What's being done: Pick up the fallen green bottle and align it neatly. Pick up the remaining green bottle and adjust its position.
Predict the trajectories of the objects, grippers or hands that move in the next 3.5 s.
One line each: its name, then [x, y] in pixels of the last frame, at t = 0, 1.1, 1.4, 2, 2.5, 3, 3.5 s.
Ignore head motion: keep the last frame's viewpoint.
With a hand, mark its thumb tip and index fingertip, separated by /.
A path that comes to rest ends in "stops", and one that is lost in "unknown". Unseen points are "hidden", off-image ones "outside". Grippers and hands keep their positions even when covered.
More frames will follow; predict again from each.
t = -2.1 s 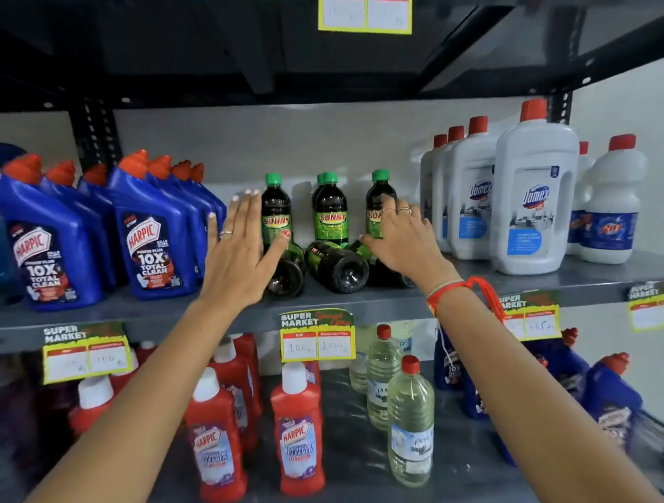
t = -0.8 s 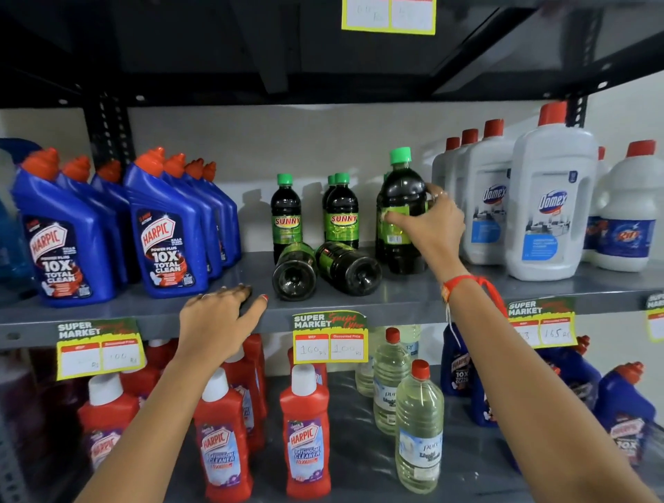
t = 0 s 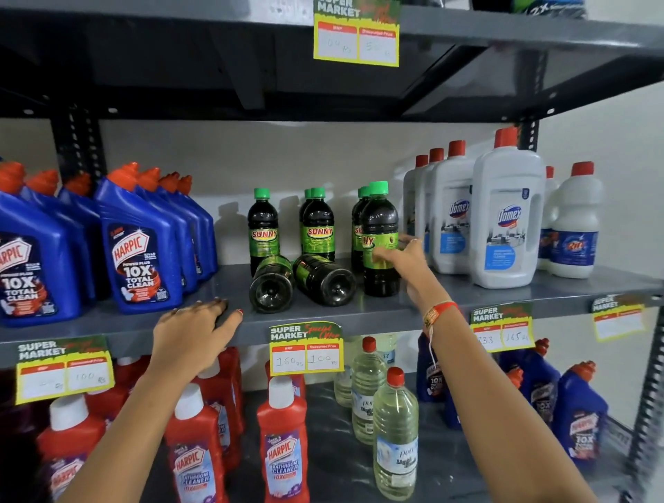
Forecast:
dark Sunny bottle with green cap: [325, 279] [325, 279] [325, 279] [324, 280] [323, 228] [322, 245] [322, 243]
left hand: [238, 308]/[226, 298] [237, 311]/[226, 307] [237, 311]/[223, 315] [235, 312]/[226, 312] stops
right hand: [370, 255]/[394, 241] [387, 249]/[408, 227] [332, 224]/[346, 200] [296, 272]/[324, 250] [308, 232]/[341, 205] [300, 259]/[344, 226] [318, 259]/[336, 244]

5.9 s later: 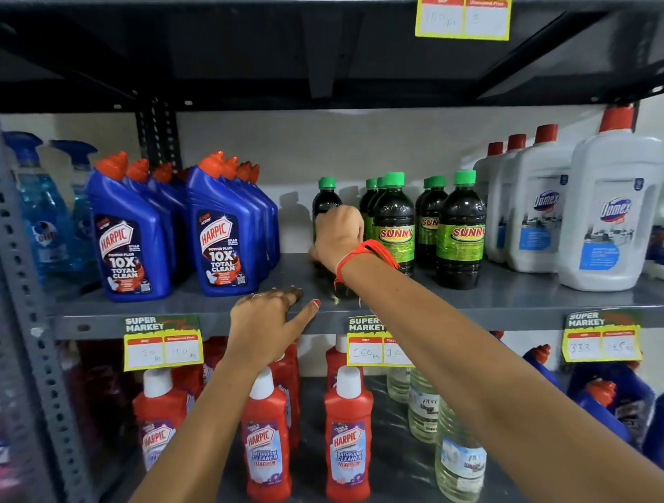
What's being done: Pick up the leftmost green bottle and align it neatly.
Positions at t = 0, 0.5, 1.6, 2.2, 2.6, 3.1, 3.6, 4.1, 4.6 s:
dark Sunny bottle with green cap: [334, 272] [321, 224] [330, 234] [332, 233] [335, 234] stops
left hand: [316, 301]/[300, 293] [317, 301]/[301, 296] [316, 301]/[301, 293] [316, 301]/[301, 294] [316, 301]/[301, 296] [316, 303]/[301, 296] [316, 301]/[302, 295] [347, 302]/[317, 294] [351, 305]/[318, 297]
right hand: [318, 235]/[327, 225] [301, 221]/[337, 214] [307, 263]/[351, 230] [309, 265]/[358, 235] [314, 258]/[357, 236] [317, 259]/[344, 239] [316, 262]/[346, 238] [388, 257]/[420, 222] [382, 270]/[411, 245]

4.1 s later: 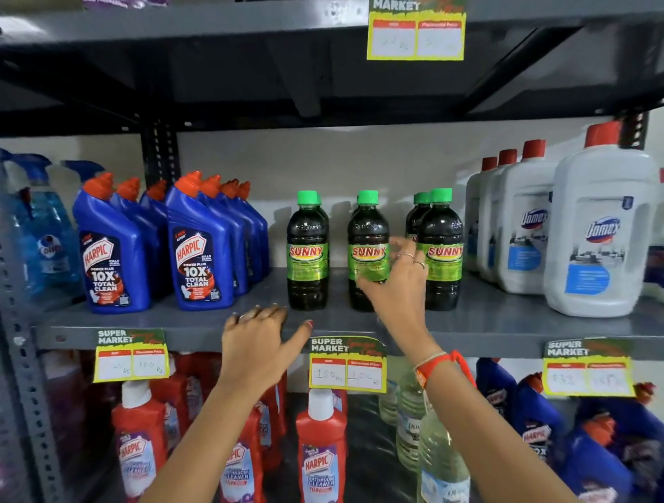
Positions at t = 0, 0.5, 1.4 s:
left hand: [308, 321]/[286, 311] [313, 324]/[288, 314] [355, 327]/[330, 310]
right hand: [357, 276]/[392, 240] [355, 289]/[388, 263] [417, 275]/[473, 248]

